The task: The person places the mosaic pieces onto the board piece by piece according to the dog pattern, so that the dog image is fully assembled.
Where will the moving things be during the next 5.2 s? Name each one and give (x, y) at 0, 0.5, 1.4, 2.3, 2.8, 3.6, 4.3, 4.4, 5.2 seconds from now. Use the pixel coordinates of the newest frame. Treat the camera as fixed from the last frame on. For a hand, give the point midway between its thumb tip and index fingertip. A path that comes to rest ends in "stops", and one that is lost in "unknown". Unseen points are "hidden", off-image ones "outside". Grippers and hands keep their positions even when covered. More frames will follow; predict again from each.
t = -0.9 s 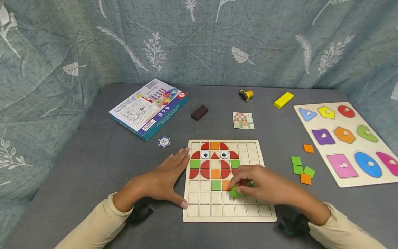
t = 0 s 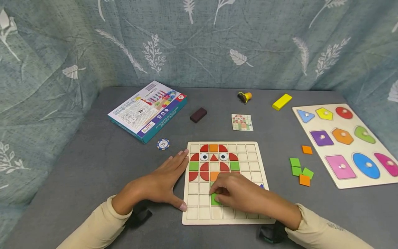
orange square tile: (305, 181) (305, 181) (305, 181) (305, 181) (303, 180) (298, 182) (262, 184) (257, 183) (230, 196)
right hand: (205, 194) (217, 187) (268, 179) (294, 183) (290, 182) (285, 181) (250, 180) (244, 180) (219, 192)

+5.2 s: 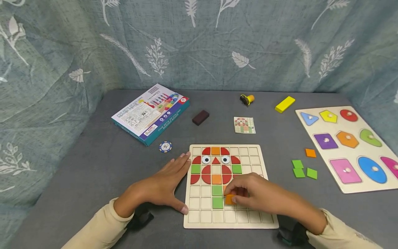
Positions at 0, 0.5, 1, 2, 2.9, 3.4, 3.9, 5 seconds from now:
orange square tile: (310, 153) (310, 153) (310, 153) hidden (310, 153) (308, 153) (297, 154) (260, 179)
right hand: (220, 195) (219, 199) (226, 187) (291, 154) (295, 153) (290, 154) (284, 152) (248, 174)

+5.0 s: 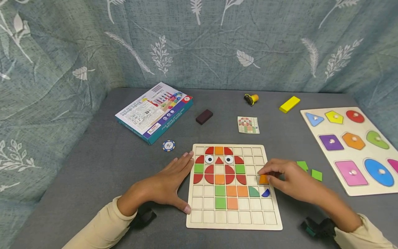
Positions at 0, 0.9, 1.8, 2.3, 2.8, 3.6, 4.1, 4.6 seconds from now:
orange square tile: (264, 180) (243, 203) stops
right hand: (252, 174) (232, 198) (240, 187) (261, 174) (285, 162) (287, 163) (288, 162) (283, 160)

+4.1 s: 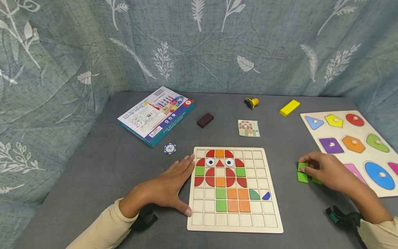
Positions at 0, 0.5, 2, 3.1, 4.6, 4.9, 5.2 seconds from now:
green square tile: (303, 167) (297, 166) (262, 197) (256, 205) stops
right hand: (288, 165) (283, 163) (249, 193) (245, 199) (287, 172) stops

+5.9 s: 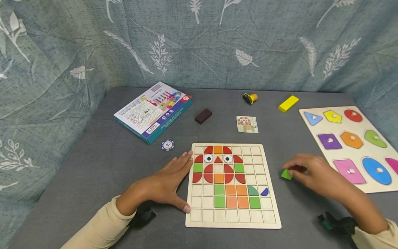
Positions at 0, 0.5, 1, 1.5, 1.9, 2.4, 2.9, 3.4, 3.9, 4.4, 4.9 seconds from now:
green square tile: (287, 174) (266, 181) (240, 199) (220, 214) stops
right hand: (275, 170) (254, 176) (229, 193) (209, 209) (208, 208) (224, 194) (262, 183) (281, 173) (302, 173) stops

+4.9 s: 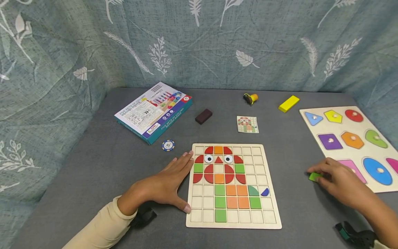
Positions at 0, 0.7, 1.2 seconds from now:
green square tile: (315, 177) (281, 188) (264, 208)
right hand: (299, 174) (270, 183) (250, 203)

